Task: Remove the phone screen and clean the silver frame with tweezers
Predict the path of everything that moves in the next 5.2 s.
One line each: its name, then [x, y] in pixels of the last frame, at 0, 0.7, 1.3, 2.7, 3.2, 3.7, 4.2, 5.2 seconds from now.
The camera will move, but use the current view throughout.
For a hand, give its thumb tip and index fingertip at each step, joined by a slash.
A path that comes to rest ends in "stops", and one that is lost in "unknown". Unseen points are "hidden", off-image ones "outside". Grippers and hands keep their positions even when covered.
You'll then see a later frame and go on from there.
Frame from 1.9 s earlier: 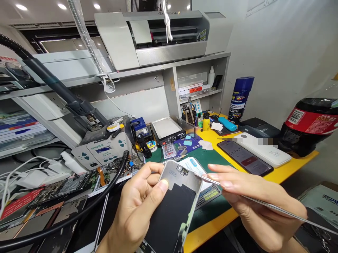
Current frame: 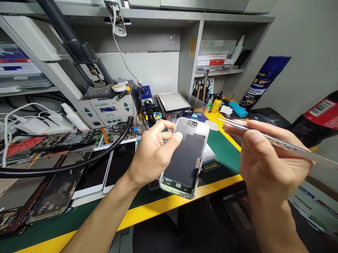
phone screen assembly with silver frame: [186, 156] [178, 146] [175, 142] [177, 137] [172, 121] [174, 120] [174, 120] hidden
metal tweezers: [272, 141] [235, 168] [237, 157] [219, 146] [250, 140] [244, 142] [232, 144] [228, 148]
left hand: [185, 133]/[178, 134] [169, 125]/[162, 130] [165, 126]/[156, 133] [157, 125]/[168, 122] [168, 121]/[173, 120] [172, 121]/[175, 119] [177, 125]/[179, 123] unknown
right hand: [241, 134]/[246, 124] [210, 158]/[213, 147] [232, 156]/[230, 149] [219, 143]/[219, 140] [248, 135]/[242, 131] [233, 138]/[232, 134] [227, 141]/[221, 138] [241, 143]/[228, 141]

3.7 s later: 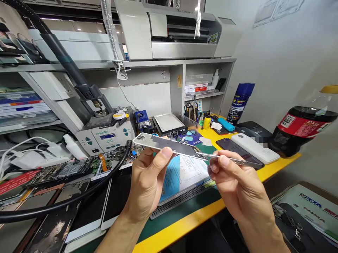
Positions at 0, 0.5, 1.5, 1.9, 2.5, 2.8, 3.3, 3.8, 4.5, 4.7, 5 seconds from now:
phone screen assembly with silver frame: [170, 146] [170, 146] hidden hidden [177, 177] [160, 148] [162, 145] [165, 147] [158, 159] [156, 159] [151, 160]
metal tweezers: [228, 159] [219, 162] [218, 165] [224, 166] [222, 169] [220, 171] [218, 172] [207, 174] [187, 199] hidden hidden
right hand: [219, 156]/[218, 152] [215, 159]/[210, 156] [227, 160]/[217, 159] [233, 157]/[229, 161] [236, 159]/[228, 162] [233, 173]/[220, 166] [220, 170]/[217, 175] [211, 172]/[205, 176] [189, 212]/[184, 209] unknown

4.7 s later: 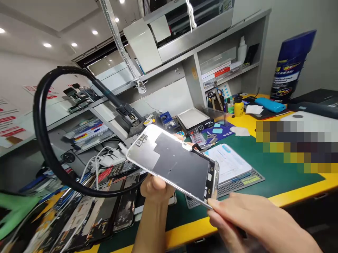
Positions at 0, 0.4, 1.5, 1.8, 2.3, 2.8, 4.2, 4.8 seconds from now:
phone screen assembly with silver frame: [177, 159] [173, 160] [180, 156] [181, 156] [182, 150] [192, 148] [191, 151] [194, 152]
metal tweezers: hidden hidden [212, 153] [210, 153] [223, 144] [215, 142] [218, 151] [217, 139]

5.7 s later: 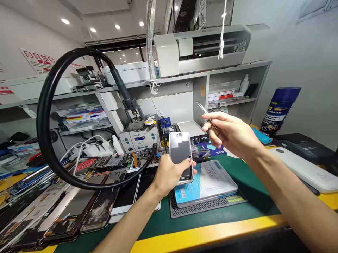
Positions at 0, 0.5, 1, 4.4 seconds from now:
phone screen assembly with silver frame: [181, 156] [178, 164] [180, 168] hidden
metal tweezers: [208, 117] [210, 127] [198, 144] [211, 158]
left hand: [195, 158]/[193, 161] [190, 161]/[190, 165] [192, 163]/[195, 171] unknown
right hand: [210, 121]/[204, 115] [203, 128]/[200, 133] [191, 149]/[198, 158] [198, 157]/[192, 153]

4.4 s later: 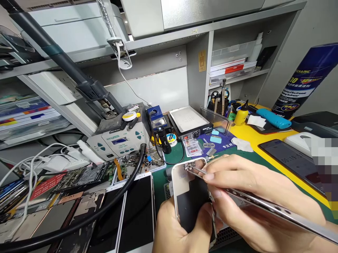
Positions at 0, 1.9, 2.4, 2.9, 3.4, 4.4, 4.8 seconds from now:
phone screen assembly with silver frame: hidden hidden hidden [191, 203] [180, 188] [163, 183] [163, 182]
metal tweezers: [254, 200] [262, 201] [257, 209] [257, 200] [233, 136] [229, 161] [214, 162]
right hand: [217, 184]/[207, 186] [224, 174]/[211, 175] [221, 181]/[204, 179] [216, 170]/[205, 168] [211, 143]/[202, 127] [250, 116]/[199, 140] [199, 163]/[192, 145]

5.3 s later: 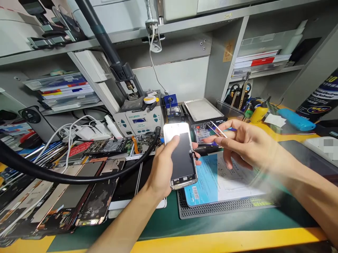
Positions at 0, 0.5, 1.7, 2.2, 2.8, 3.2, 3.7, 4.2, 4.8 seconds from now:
phone screen assembly with silver frame: [180, 155] [192, 168] [196, 176] [199, 176] [206, 177] [213, 181] [215, 181] [210, 178] [198, 171]
metal tweezers: [222, 135] [215, 141] [214, 149] [217, 153] [223, 161] [227, 164] [231, 164] [227, 163] [212, 148]
left hand: [179, 134]/[196, 145] [201, 150]/[201, 149] [198, 160]/[196, 154] [199, 170]/[201, 158] [206, 176]/[210, 153] [211, 179]/[220, 156] [209, 179]/[220, 157] [207, 178]/[214, 154] [204, 154]/[206, 146]
right hand: [214, 137]/[217, 135] [216, 149]/[211, 145] [215, 156]/[213, 153] [220, 161]/[219, 156] [225, 164]/[227, 161] [227, 167]/[226, 165] [231, 167]/[229, 167] [225, 164]/[225, 162] [214, 154]/[214, 153]

